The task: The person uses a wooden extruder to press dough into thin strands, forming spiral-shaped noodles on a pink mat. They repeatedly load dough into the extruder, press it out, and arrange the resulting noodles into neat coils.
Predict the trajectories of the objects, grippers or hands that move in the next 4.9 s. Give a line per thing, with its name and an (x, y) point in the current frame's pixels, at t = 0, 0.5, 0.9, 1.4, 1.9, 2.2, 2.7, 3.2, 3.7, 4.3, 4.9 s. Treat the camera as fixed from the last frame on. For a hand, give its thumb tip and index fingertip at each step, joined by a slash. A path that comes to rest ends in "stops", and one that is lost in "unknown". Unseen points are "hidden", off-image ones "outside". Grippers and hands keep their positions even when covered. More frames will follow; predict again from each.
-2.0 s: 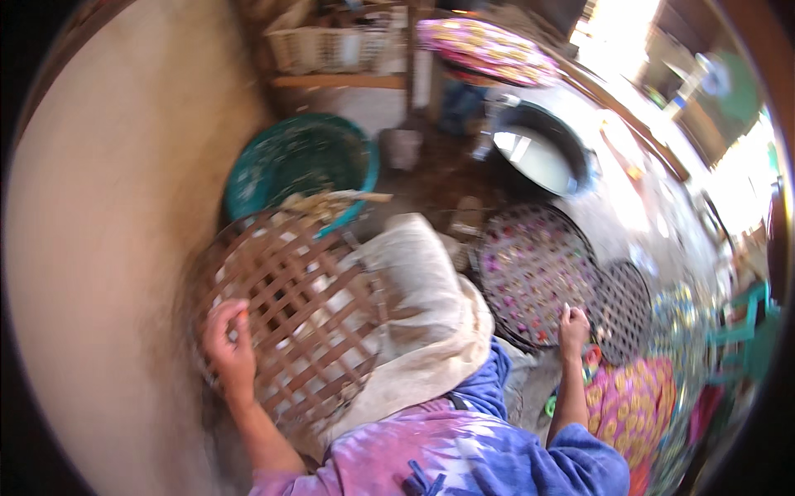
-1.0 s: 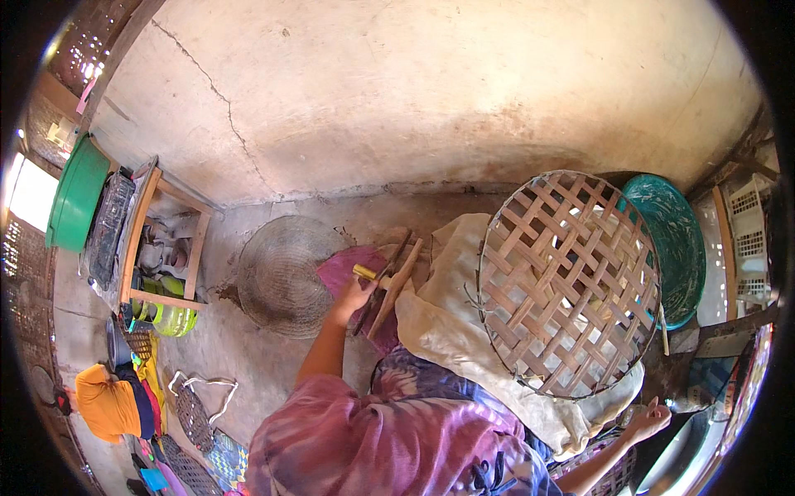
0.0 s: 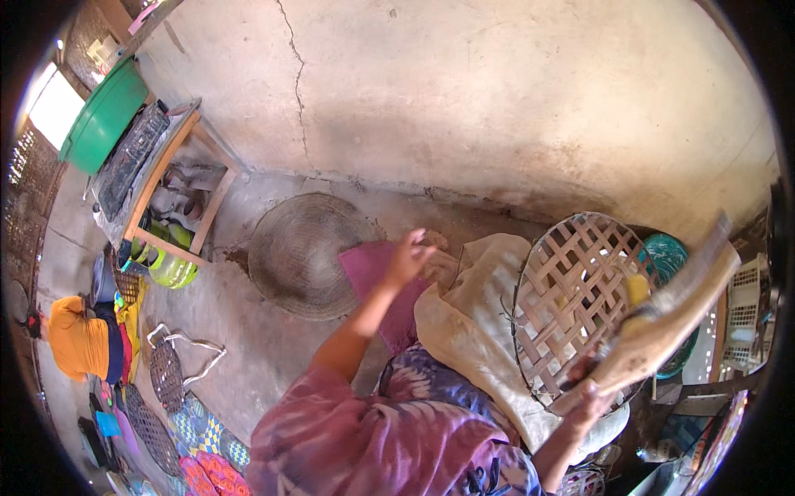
wooden and metal dough extruder: (658, 325) (693, 439) (686, 452) (684, 450) (675, 468) (668, 465) (657, 466) (651, 470) (645, 403) (607, 308) (611, 306)
plain pink round mat: (388, 295) (390, 292) (393, 281) (353, 182) (378, 141) (522, 153) (647, 297) (610, 315) (619, 316) stops
left hand: (428, 254)/(425, 232) (385, 271)/(390, 250) (381, 243)/(378, 240) (323, 155)/(320, 151) (342, 110)/(337, 113) (500, 82)/(492, 79) (596, 329)/(597, 326) (553, 363)/(568, 358) (674, 290)/(684, 290) (578, 178)/(591, 204) (580, 171)/(587, 196)
right hand: (585, 385)/(602, 348) (651, 453)/(659, 428) (648, 461)/(654, 439) (650, 457)/(654, 433) (644, 474)/(651, 452) (639, 465)/(643, 454) (630, 472)/(643, 465) (625, 474)/(629, 461) (616, 461)/(608, 421) (632, 327)/(597, 368) (639, 332)/(603, 381)

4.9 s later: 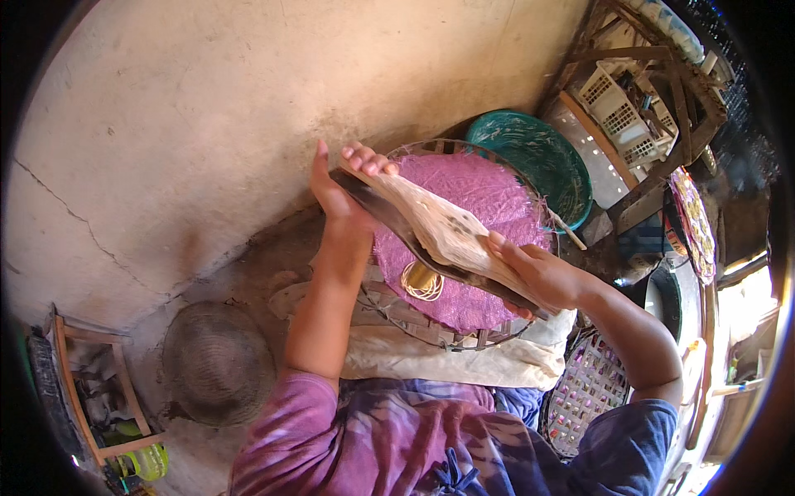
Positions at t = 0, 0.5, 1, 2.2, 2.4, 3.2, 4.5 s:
wooden and metal dough extruder: (443, 236) (457, 239) (445, 230) (518, 272) (510, 272) (397, 345) (406, 356)
left hand: (325, 140)/(345, 158) (342, 157)/(355, 178) (302, 122)/(315, 150) (416, 169)/(431, 200) (409, 172)/(419, 202) (230, 178)/(280, 295) (286, 232)/(326, 337)
right hand: (493, 235)/(501, 297) (507, 224)/(453, 255) (475, 246)/(450, 253) (565, 278)/(547, 318) (560, 261)/(508, 289) (494, 315)/(493, 304) (489, 289)/(470, 273)

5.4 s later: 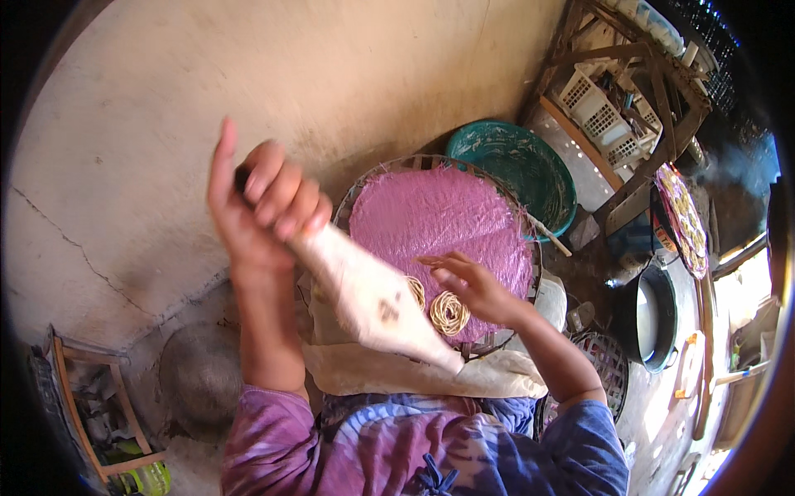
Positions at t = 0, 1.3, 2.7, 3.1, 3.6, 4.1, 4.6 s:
wooden and metal dough extruder: (376, 304) (508, 232) (339, 128) (410, 147) (441, 170) (369, 146) (426, 166)
wooden dough spatula: (549, 236) hidden (525, 230) (507, 233) (549, 213) (472, 177) (477, 164)
lump of pale dough: hidden hidden (499, 211) (497, 207) (523, 180) (418, 124) (468, 156)
left hand: (228, 128)/(246, 194) (485, 268)/(470, 268) (352, 126)/(343, 93) (426, 138)/(403, 118) (443, 150)/(439, 139) (407, 142)/(393, 123) (445, 168)/(432, 137)
right hand: (446, 274)/(420, 270) (499, 147)/(495, 90) (543, 230)/(543, 234) (520, 229)/(525, 233) (589, 211)/(570, 214) (550, 218)/(536, 182) (541, 189)/(518, 155)

